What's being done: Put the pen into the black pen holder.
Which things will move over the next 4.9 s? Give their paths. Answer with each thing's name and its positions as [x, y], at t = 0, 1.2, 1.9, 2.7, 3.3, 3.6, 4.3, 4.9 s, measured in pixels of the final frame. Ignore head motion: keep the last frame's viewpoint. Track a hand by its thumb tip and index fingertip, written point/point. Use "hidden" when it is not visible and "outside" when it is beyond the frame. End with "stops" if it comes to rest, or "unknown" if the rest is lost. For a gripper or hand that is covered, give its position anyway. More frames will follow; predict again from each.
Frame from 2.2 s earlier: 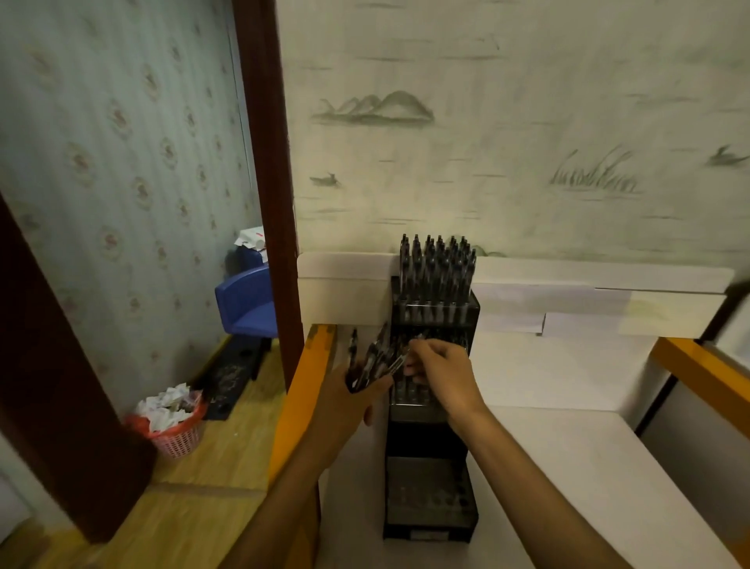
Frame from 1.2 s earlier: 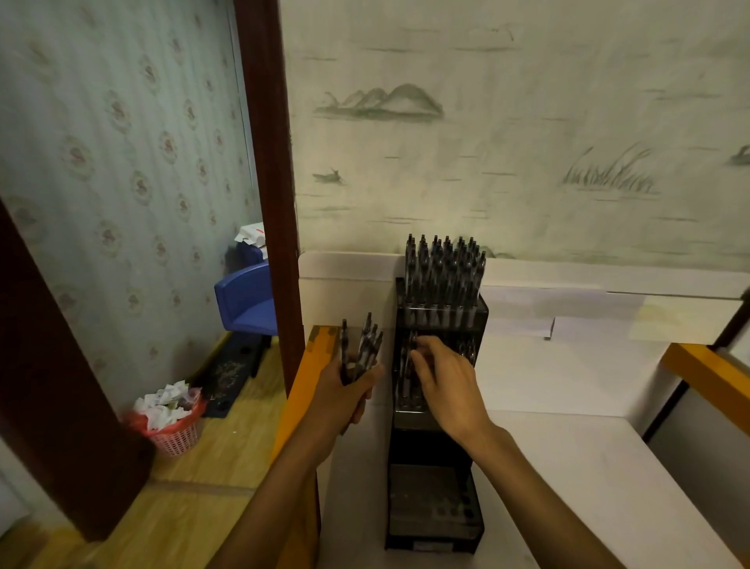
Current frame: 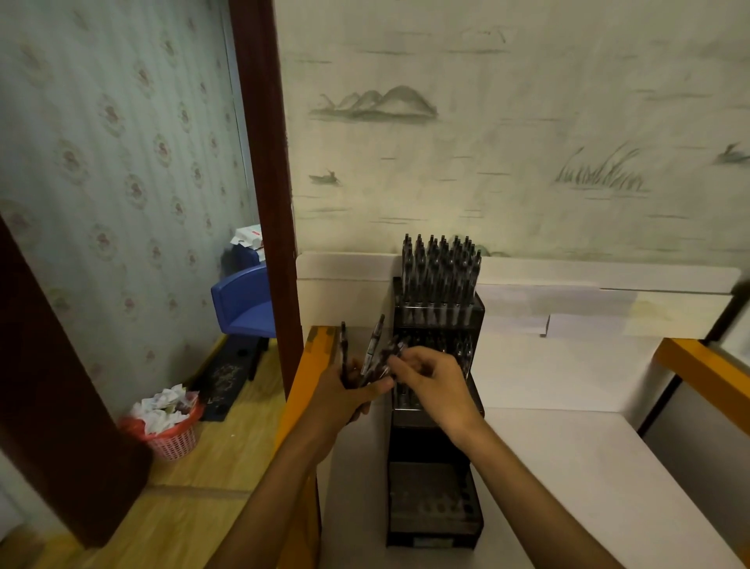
black gel pen: [384, 365] [422, 364] [418, 381] hidden hidden hidden hidden hidden
black gel pen: hidden hidden hidden [386, 361] [437, 356] [435, 362] [431, 367] [433, 385]
left hand: [389, 377]/[379, 379] [369, 363]/[368, 378] [373, 361]/[371, 381] [381, 372]/[381, 378] [377, 370]/[382, 375] [363, 366]/[375, 367] [361, 361]/[373, 364] [371, 364]/[379, 378]
right hand: [393, 358]/[387, 364] [427, 352]/[429, 335] [419, 372]/[420, 362] [394, 356]/[391, 353] [446, 338]/[444, 333] [439, 345]/[440, 335] [434, 355]/[435, 347] [432, 369]/[435, 365]

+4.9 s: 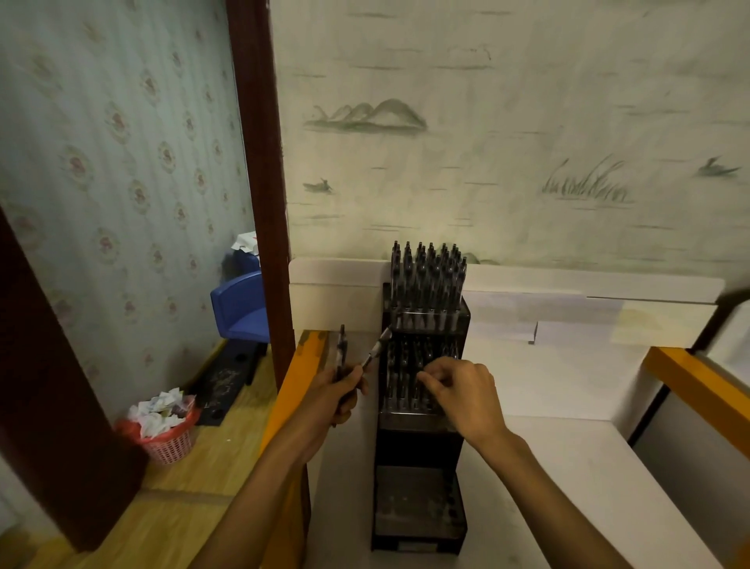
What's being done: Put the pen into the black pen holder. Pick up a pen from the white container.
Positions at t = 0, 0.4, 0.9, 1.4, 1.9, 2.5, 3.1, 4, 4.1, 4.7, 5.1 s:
bunch of black pens: [347, 368] [365, 360] [368, 357] [350, 348] [354, 350] [352, 349] hidden hidden hidden hidden hidden
black gel pen: [373, 354] [398, 355] [422, 347] [444, 357] [437, 362] [435, 387] hidden hidden hidden hidden hidden
black gel pen: hidden hidden hidden hidden hidden hidden [404, 347] [453, 366] [452, 368] [446, 383] hidden
left hand: [358, 366]/[367, 380] [377, 366]/[395, 380] [377, 365]/[388, 375] [352, 353]/[365, 357] [354, 358]/[367, 362] [352, 359]/[359, 368] [395, 360]/[400, 366] [380, 359]/[380, 355] [380, 360]/[379, 356] [378, 370]/[380, 362] [386, 373]/[386, 369]
right hand: [419, 373]/[421, 369] [407, 356]/[403, 344] [435, 331]/[432, 326] [448, 348]/[447, 344] [440, 357]/[437, 345] [432, 381]/[430, 374] [427, 355]/[425, 347] [459, 346]/[453, 335] [457, 350]/[452, 337] [447, 371]/[442, 367] [451, 383]/[448, 375]

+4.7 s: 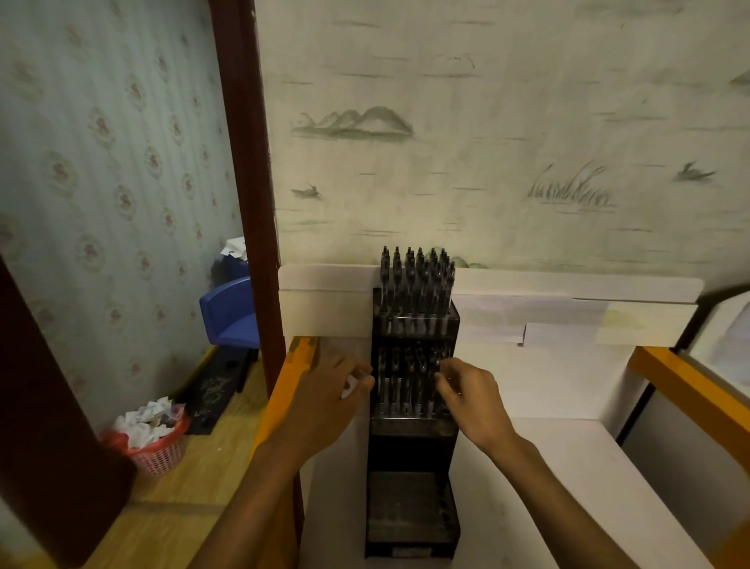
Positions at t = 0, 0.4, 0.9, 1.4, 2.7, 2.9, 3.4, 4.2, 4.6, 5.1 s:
left hand: [368, 376]/[370, 368] [376, 379]/[376, 375] [507, 411]/[512, 389] outside outside outside outside outside outside outside
right hand: [437, 376]/[432, 371] [441, 387]/[438, 380] [556, 434]/[551, 419] outside outside outside outside outside outside outside

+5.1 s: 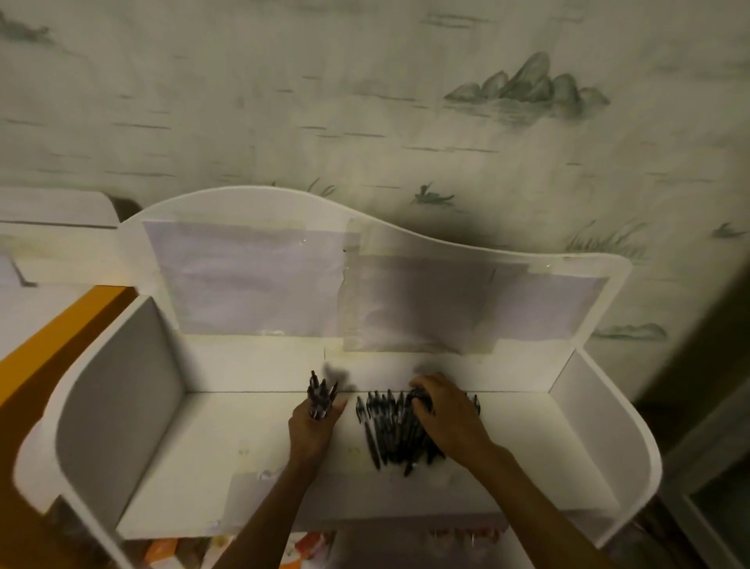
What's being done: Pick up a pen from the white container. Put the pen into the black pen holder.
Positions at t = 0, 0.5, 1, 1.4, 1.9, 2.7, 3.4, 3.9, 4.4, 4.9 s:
bunch of black pens: [319, 401] [292, 355] [86, 339] outside outside outside outside outside outside outside
left hand: [344, 400]/[338, 404] [319, 358]/[305, 372] [119, 335]/[123, 337] outside outside outside outside outside outside outside
right hand: [414, 396]/[410, 383] [360, 379]/[355, 364] [186, 350]/[178, 330] outside outside outside outside outside outside outside

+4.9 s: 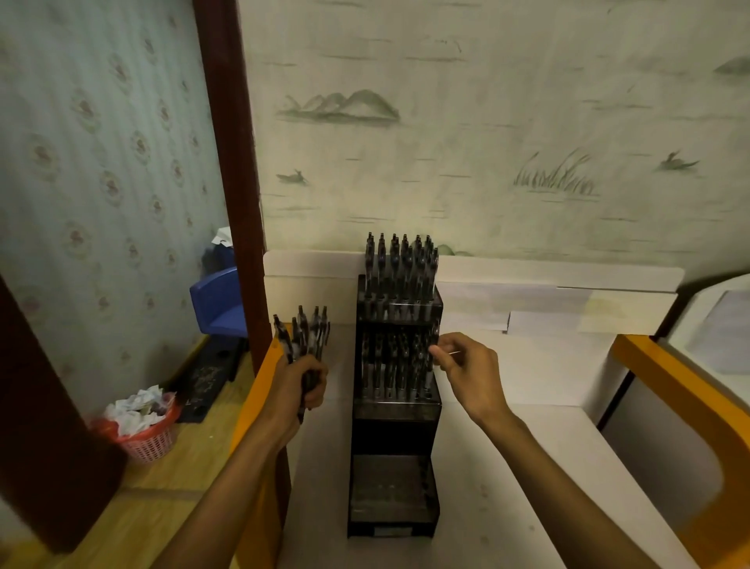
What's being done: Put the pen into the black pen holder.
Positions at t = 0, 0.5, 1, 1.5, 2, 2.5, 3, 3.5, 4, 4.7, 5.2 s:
bunch of black pens: [302, 346] [306, 346] [319, 352] [317, 357] [320, 359] [312, 352] stops
black gel pen: [430, 360] [429, 371] [430, 379] hidden hidden hidden hidden hidden hidden hidden hidden
black gel pen: hidden hidden hidden [352, 344] [360, 342] [377, 349] [367, 361] [364, 378] hidden hidden hidden
black gel pen: hidden hidden hidden hidden hidden hidden hidden hidden [341, 345] [364, 340] [383, 355]
left hand: [323, 363]/[319, 376] [326, 349]/[329, 370] [336, 355]/[338, 376] [338, 359]/[344, 372] [341, 361]/[348, 373] [335, 353]/[324, 377] [333, 359]/[331, 364] [325, 355]/[331, 364] [332, 357]/[341, 361] [340, 358]/[349, 365] [330, 360]/[329, 370]
right hand: [432, 346]/[433, 345] [428, 359]/[432, 361] [427, 372]/[430, 381] [377, 350]/[372, 342] [368, 333]/[361, 332] [377, 338]/[380, 329] [367, 345]/[369, 337] [364, 369]/[364, 372] [360, 354]/[362, 362] [372, 336]/[367, 333] [387, 342]/[389, 332]

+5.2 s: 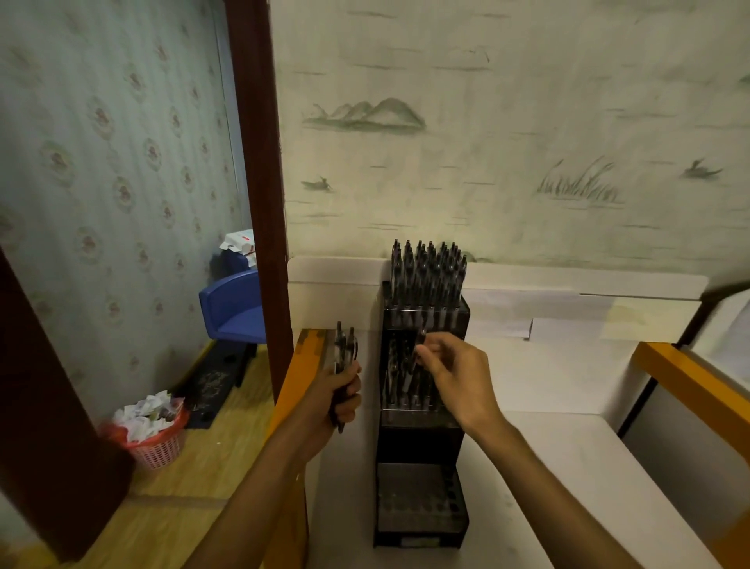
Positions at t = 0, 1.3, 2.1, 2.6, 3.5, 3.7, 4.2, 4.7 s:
bunch of black pens: [343, 360] [353, 355] [359, 356] [370, 364] [352, 349] [353, 349] [354, 351] [356, 353]
black gel pen: [414, 363] [408, 372] [411, 390] hidden hidden hidden hidden hidden
black gel pen: hidden hidden hidden [388, 359] [426, 364] [425, 369] [421, 381] [423, 397]
left hand: [360, 367]/[359, 377] [360, 362]/[374, 367] [363, 368]/[375, 374] [372, 372]/[384, 384] [353, 359]/[367, 371] stops
right hand: [417, 349]/[419, 339] [410, 364]/[409, 357] [410, 374]/[411, 377] [394, 354]/[392, 350] [428, 349]/[428, 337] [429, 357]/[427, 344] [424, 370]/[423, 360] [425, 385]/[423, 385]

